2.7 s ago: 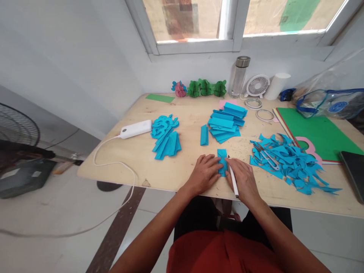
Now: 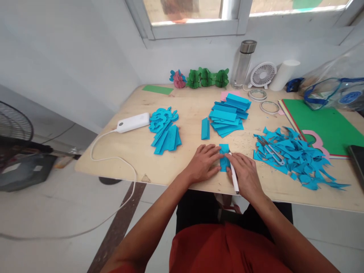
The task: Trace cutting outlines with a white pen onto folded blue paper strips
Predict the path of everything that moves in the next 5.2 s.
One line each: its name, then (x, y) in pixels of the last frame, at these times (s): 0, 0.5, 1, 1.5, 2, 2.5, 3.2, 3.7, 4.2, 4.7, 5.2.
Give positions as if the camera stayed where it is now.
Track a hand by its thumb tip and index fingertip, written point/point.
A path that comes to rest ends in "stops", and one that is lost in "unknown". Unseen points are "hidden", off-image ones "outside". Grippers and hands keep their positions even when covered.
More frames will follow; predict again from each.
left hand: (220, 168)/(225, 158) (218, 167)/(225, 157) (217, 166)/(224, 156) (218, 166)/(222, 156) (218, 166)/(222, 156) (221, 167)/(222, 156) (220, 167)/(222, 155) (220, 168)/(222, 158) (220, 168)/(221, 159) (219, 168)/(220, 159) (216, 161)/(218, 157)
right hand: (229, 167)/(224, 153) (229, 167)/(224, 153) (228, 167)/(224, 156) (228, 167)/(223, 154) (228, 167)/(223, 155) (228, 167)/(223, 156) (227, 168)/(221, 156) (227, 169)/(219, 157) (227, 168)/(220, 157) (227, 168)/(220, 159) (227, 169)/(220, 161)

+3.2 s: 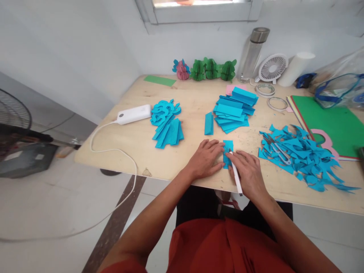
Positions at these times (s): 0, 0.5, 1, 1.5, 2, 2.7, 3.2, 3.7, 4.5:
left hand: (224, 164)/(226, 152) (223, 165)/(225, 155) (223, 165)/(224, 156) (222, 165)/(224, 156) (220, 158)/(222, 154) (219, 160)/(224, 154) (219, 160)/(224, 155) (216, 156)/(221, 153) (221, 160)/(226, 153)

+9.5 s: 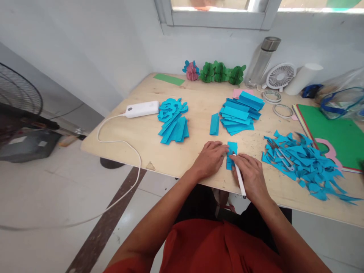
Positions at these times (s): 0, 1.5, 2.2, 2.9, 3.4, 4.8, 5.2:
white pen: (239, 178) (238, 179) (238, 179) (238, 180) (238, 180) (249, 143) (249, 144)
left hand: (221, 157)/(230, 153) (224, 161)/(230, 154) (227, 164)/(231, 156) stops
right hand: (234, 167)/(229, 154) (234, 167)/(227, 155) (234, 168)/(227, 158) (234, 168)/(228, 159) (235, 168)/(228, 159) (236, 141)/(235, 143) (236, 142)/(235, 143)

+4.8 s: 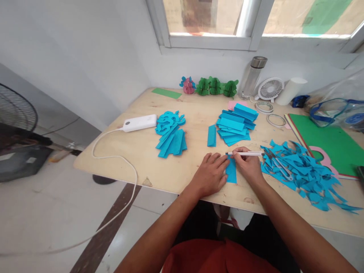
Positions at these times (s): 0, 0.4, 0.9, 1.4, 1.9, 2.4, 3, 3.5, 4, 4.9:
white pen: (246, 154) (246, 154) (246, 156) (248, 157) (250, 160) (251, 161) (252, 163) (253, 165) (256, 170) (256, 172)
right hand: (233, 152)/(233, 154) (233, 152)/(233, 154) (234, 154)/(232, 155) (235, 155)/(234, 157) (238, 158)/(236, 159) (238, 159)/(236, 161) (239, 160)/(237, 162) (240, 162)/(239, 165) (242, 165)/(240, 168) (242, 166)/(240, 169)

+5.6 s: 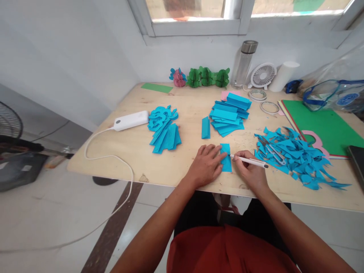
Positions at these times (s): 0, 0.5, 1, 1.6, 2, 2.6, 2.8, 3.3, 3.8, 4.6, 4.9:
white pen: (250, 161) (249, 162) (249, 158) (251, 163) (252, 166) (254, 169) (254, 170) (254, 172) (254, 173) (252, 179) (246, 182)
right hand: (236, 157)/(235, 160) (234, 159)/(233, 161) (235, 157)/(234, 159) (237, 160)/(236, 163) (238, 162)/(237, 165) (239, 165)/(238, 167) (239, 165)/(238, 168) (240, 167)/(238, 170) (239, 169)/(239, 172) (238, 172)/(233, 165) (233, 175)/(228, 164)

